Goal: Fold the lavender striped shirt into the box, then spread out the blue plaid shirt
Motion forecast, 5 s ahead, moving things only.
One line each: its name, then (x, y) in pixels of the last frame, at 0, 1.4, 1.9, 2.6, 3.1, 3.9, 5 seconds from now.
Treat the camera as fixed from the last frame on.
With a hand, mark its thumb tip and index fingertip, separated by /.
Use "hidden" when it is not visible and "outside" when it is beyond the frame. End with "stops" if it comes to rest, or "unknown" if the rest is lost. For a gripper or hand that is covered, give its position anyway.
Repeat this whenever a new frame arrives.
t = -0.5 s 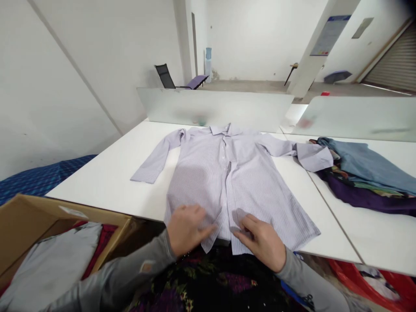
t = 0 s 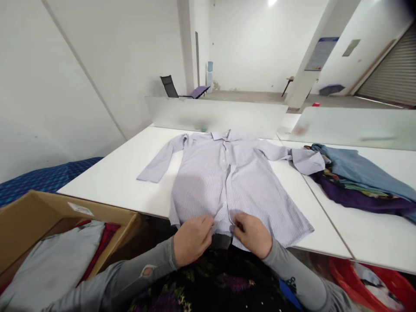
lavender striped shirt: (228, 180) (227, 176) (226, 173) (222, 167) (225, 178) (225, 175) (223, 173)
left hand: (210, 230)/(212, 233) (223, 181)/(225, 174) (225, 175)/(226, 165) (229, 188)/(233, 176) (227, 190)/(232, 180) unknown
right hand: (239, 226)/(239, 229) (229, 168)/(230, 169) (235, 156)/(234, 161) (221, 145)/(223, 141) (241, 167)/(240, 166) (312, 136)/(314, 142) (255, 157)/(255, 156)

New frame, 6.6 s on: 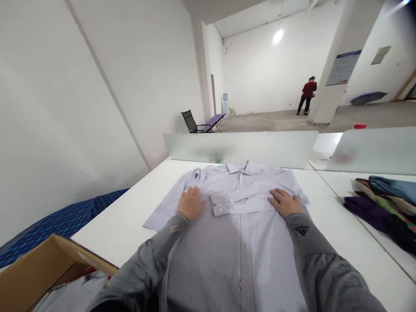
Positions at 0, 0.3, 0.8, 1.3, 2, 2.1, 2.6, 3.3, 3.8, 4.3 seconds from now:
left hand: (203, 203)/(201, 192) (154, 202)/(155, 202) (167, 149)/(170, 135) (217, 181)/(221, 174) (219, 200)/(214, 198) (214, 194)/(214, 195) (226, 192)/(225, 183) (200, 191)/(204, 191) (216, 191)/(214, 184) (218, 227)/(223, 215)
right hand: (270, 198)/(268, 192) (270, 197)/(269, 191) (271, 198)/(270, 192) (284, 186)/(291, 183) (280, 187)/(282, 189) (282, 182)/(285, 183) (281, 183)/(286, 187) (294, 189)/(298, 189) (267, 197)/(272, 190) (265, 204)/(266, 195)

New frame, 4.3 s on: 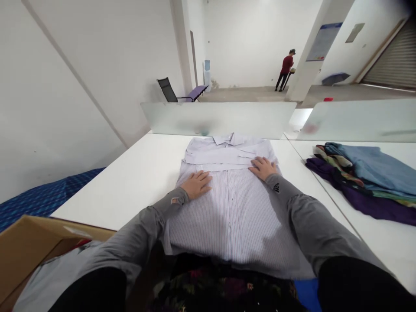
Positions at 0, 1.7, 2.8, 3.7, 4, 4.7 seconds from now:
lavender striped shirt: (228, 186) (236, 209) (231, 179) (237, 210) (237, 208) (232, 203)
left hand: (209, 189)/(213, 180) (157, 238)/(160, 243) (197, 172)/(193, 165) (201, 167)/(202, 165) (193, 161)/(193, 164) (227, 179)/(226, 167)

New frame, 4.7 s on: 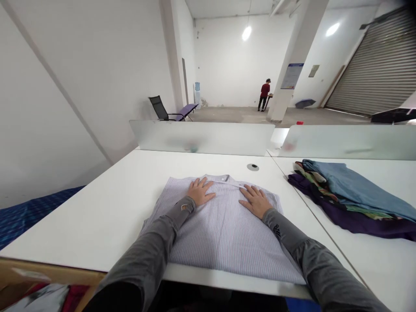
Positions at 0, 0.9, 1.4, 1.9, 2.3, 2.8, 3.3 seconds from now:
lavender striped shirt: (221, 222) (218, 228) (240, 228) (222, 221) (190, 230) (199, 231) (200, 228)
left hand: (215, 196)/(214, 184) (212, 212)/(210, 198) outside/(268, 269) (216, 251)/(221, 250) (168, 256)/(172, 255) (160, 249)/(153, 247) (160, 246)/(160, 238)
right hand: (240, 201)/(239, 188) (250, 191)/(255, 184) (278, 208)/(285, 208) (250, 171)/(250, 167) (187, 177)/(189, 171) (219, 202)/(221, 189) (214, 211)/(218, 207)

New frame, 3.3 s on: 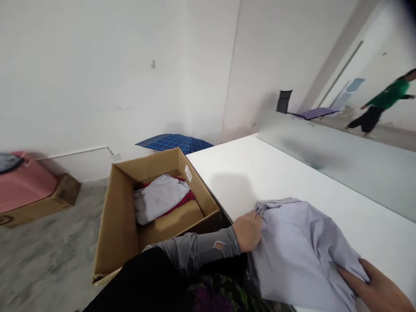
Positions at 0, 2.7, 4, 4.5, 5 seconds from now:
left hand: (259, 231)/(260, 225) (346, 277)/(333, 269) (386, 304)/(377, 308) (381, 301)/(374, 305) (381, 302)/(371, 303)
right hand: (328, 258)/(336, 259) outside unknown

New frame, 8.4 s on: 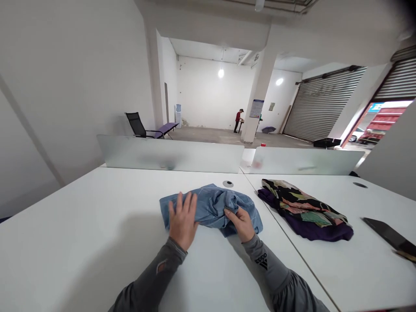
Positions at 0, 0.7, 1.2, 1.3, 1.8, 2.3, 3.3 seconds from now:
blue plaid shirt: (209, 206) (198, 254) (201, 265) (184, 261) (181, 257) (187, 242) (162, 258)
left hand: (194, 217)/(197, 198) (168, 231)/(173, 227) (201, 275)/(193, 232) (213, 285)/(209, 243) (169, 244)/(173, 238) (157, 214)/(164, 221) (86, 221)/(90, 219)
right hand: (226, 210)/(224, 212) (232, 249)/(228, 231) (249, 237)/(240, 217) (227, 252)/(218, 228) (239, 239)/(236, 240) (257, 230)/(266, 211) (229, 257)/(221, 252)

